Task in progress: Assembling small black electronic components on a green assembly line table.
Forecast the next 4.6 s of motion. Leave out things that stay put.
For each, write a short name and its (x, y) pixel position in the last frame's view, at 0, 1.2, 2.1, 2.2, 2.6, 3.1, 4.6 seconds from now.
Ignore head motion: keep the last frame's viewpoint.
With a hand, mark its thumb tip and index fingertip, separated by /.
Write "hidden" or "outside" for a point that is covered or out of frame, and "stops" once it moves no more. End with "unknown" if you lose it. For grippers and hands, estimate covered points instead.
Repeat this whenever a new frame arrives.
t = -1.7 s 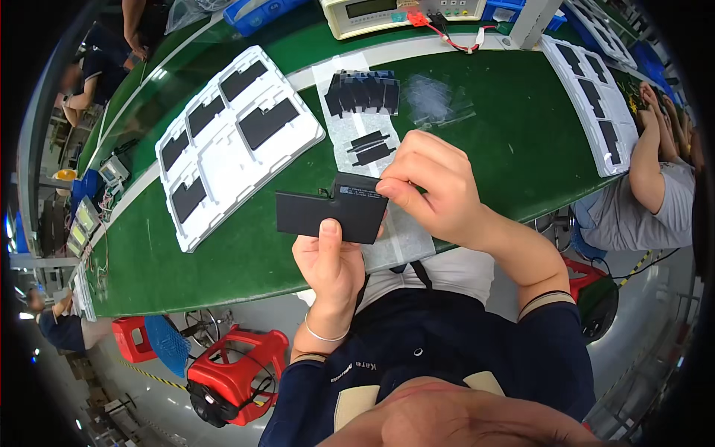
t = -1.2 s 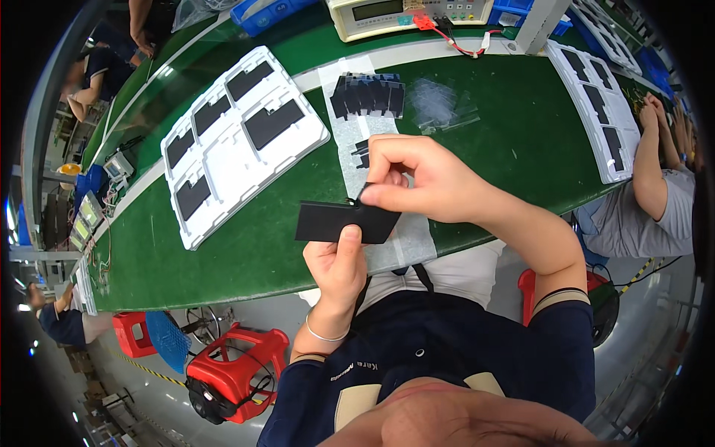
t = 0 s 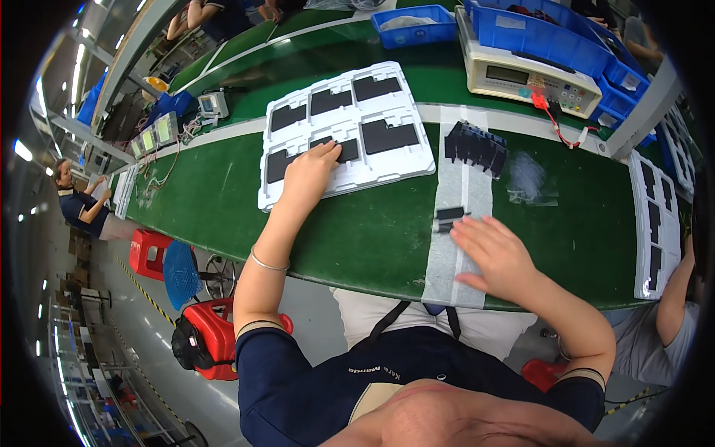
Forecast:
black L-shaped battery: (278, 165) (278, 165) (278, 165) (278, 165) (278, 165) (284, 161) (476, 240)
black adhesive tape strip with tabs: (449, 227) (460, 248) (455, 240) (452, 232) (456, 225) stops
black adhesive tape strip with tabs: (450, 213) (440, 237) (443, 237) (440, 230) (443, 224) stops
left hand: (334, 165)/(337, 148) (452, 250)/(456, 243) (448, 229)/(453, 216) (447, 222)/(452, 206) (339, 166)/(342, 147) (282, 180)/(269, 148) (459, 242)/(454, 254)
right hand: (462, 278)/(458, 235) (458, 256)/(476, 245) (536, 170)/(540, 169) (534, 175)/(540, 171) (531, 163)/(536, 144) (520, 174)/(523, 158) (473, 217)/(478, 218)

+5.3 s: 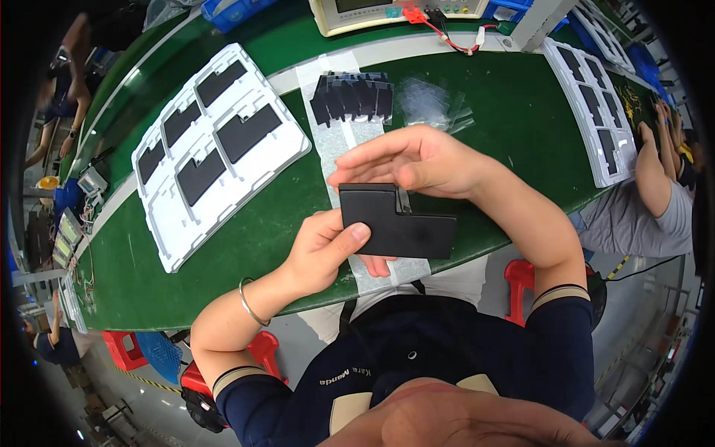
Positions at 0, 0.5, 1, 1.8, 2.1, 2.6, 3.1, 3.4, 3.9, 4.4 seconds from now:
black L-shaped battery: (393, 226) (364, 196) (346, 184) (423, 202) (424, 207) (416, 219) stops
left hand: (361, 227)/(385, 238) (346, 205)/(367, 201) (332, 197)/(354, 193) (350, 262)/(363, 222) (349, 258)/(358, 228) stops
right hand: (412, 179)/(337, 160) (451, 92)/(347, 112) (389, 164)/(388, 156) (446, 253)/(408, 188) (447, 250)/(408, 190) (440, 256)/(396, 202) (427, 254)/(401, 205) (427, 254)/(401, 206) (439, 255)/(395, 201) (432, 256)/(397, 205)

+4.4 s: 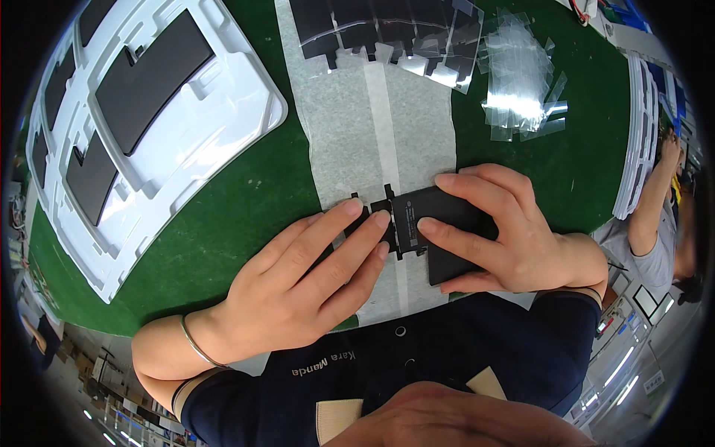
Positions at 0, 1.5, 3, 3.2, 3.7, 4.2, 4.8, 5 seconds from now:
black L-shaped battery: (442, 230) (383, 258) (443, 378) (418, 392) (442, 372) (412, 364) (416, 346) (422, 352)
black adhesive tape strip with tabs: (387, 220) (432, 230) (449, 377) (447, 387) (454, 370) (458, 321) (442, 334) (437, 350)
black adhesive tape strip with tabs: (355, 219) (412, 135) stops
left hand: (347, 280)/(370, 251) (352, 248)/(309, 156) (404, 385)/(401, 411) (407, 386)/(405, 425) (481, 364)/(464, 399) (415, 362)/(389, 405) (385, 348)/(387, 364) (398, 354)/(395, 379)
right hand: (456, 287)/(432, 223) (493, 221)/(481, 220) (428, 360)/(445, 375) (427, 365)/(450, 393) (437, 342)/(473, 369) (439, 345)/(464, 320) (427, 340)/(451, 327) (424, 337)/(450, 346)

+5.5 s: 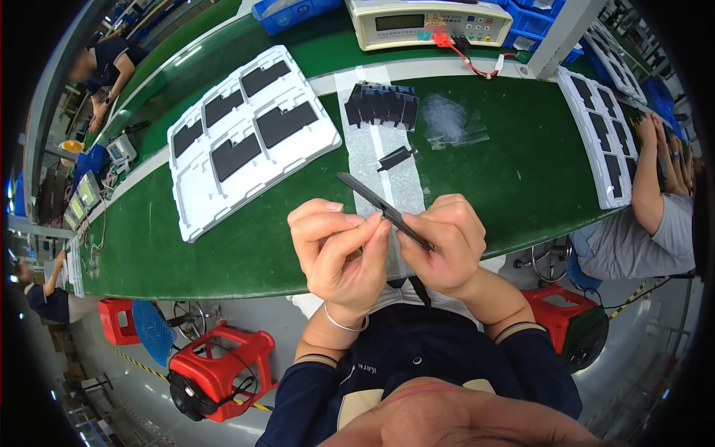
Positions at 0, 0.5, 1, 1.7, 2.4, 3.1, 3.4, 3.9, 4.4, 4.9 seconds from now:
black L-shaped battery: (388, 212) (390, 203) (401, 195) (385, 239) (380, 246) (379, 234) (373, 238) (368, 254) (373, 247) (372, 242)
black adhesive tape strip with tabs: (409, 230) (412, 225) (417, 217) (400, 207) (402, 226) (401, 212) (404, 212) (396, 239) (401, 217) (395, 209)
left hand: (390, 219)/(378, 219) (398, 210)/(387, 209) (425, 220)/(396, 191) (382, 254)/(349, 191) (384, 255)/(367, 223) (361, 247)/(337, 195) (362, 253)/(374, 225) (371, 266)/(378, 239) (369, 252)/(370, 231) (363, 247)/(364, 228)
right hand: (398, 229)/(410, 217) (398, 224)/(411, 211) (400, 214)/(414, 202) (418, 227)/(424, 201) (417, 223)/(429, 209) (413, 220)/(421, 215) (403, 227)/(402, 214) (401, 250)/(402, 231) (405, 223)/(409, 217) (404, 227)/(399, 213)

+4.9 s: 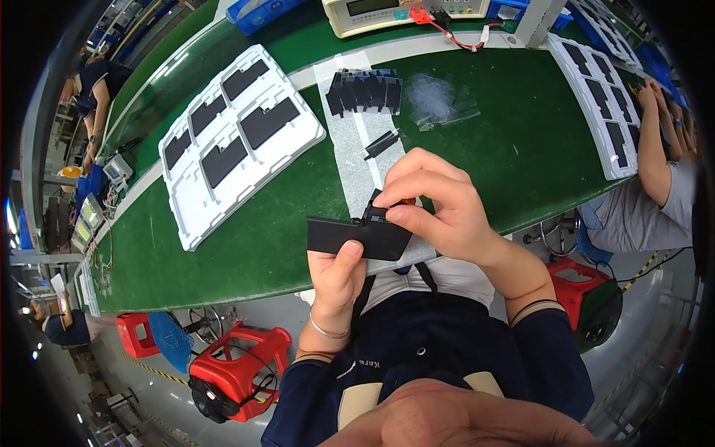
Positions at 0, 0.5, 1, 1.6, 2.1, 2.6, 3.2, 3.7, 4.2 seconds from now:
black L-shaped battery: (360, 236) (364, 235) (378, 231) (373, 230) (370, 233) (363, 224) (366, 208) (360, 181) (349, 232)
black adhesive tape strip with tabs: (379, 200) (393, 210) (383, 224) (380, 221) (379, 224) (378, 221) (397, 215) (390, 189) (385, 197)
left hand: (353, 241)/(352, 221) (335, 250)/(298, 206) (361, 226)/(351, 218) (356, 223)/(347, 217) (351, 223)/(345, 219) (357, 223)/(332, 208) (375, 212)/(366, 209) (442, 251)/(372, 184) (326, 267)/(322, 205)
right hand: (390, 218)/(383, 204) (386, 235)/(380, 206) (383, 238)/(373, 213) unknown

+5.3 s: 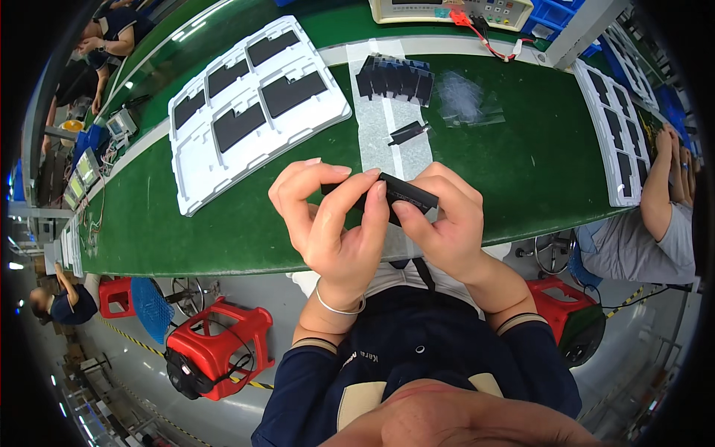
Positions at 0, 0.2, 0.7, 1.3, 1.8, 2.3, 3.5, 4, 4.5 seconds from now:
black L-shaped battery: (385, 198) (391, 196) (397, 157) (399, 159) (415, 170) (419, 182) (411, 198) stops
black adhesive tape strip with tabs: (408, 189) (410, 191) (426, 167) (425, 168) (432, 160) (427, 164) (420, 171) (413, 174) (411, 174)
left hand: (371, 185)/(370, 175) (372, 187)/(374, 182) (465, 221)/(404, 155) (428, 197)/(401, 156) (419, 185)/(407, 158) (412, 194)/(405, 167) (394, 200)/(399, 180) (388, 200)/(396, 177) unknown
right hand: (394, 204)/(401, 193) (394, 204)/(403, 193) (412, 174)/(419, 166) (411, 175)/(420, 168) (425, 169)/(424, 165) (423, 175)/(422, 174) (414, 187)/(419, 188) (407, 192)/(414, 191) (402, 194)/(409, 193)

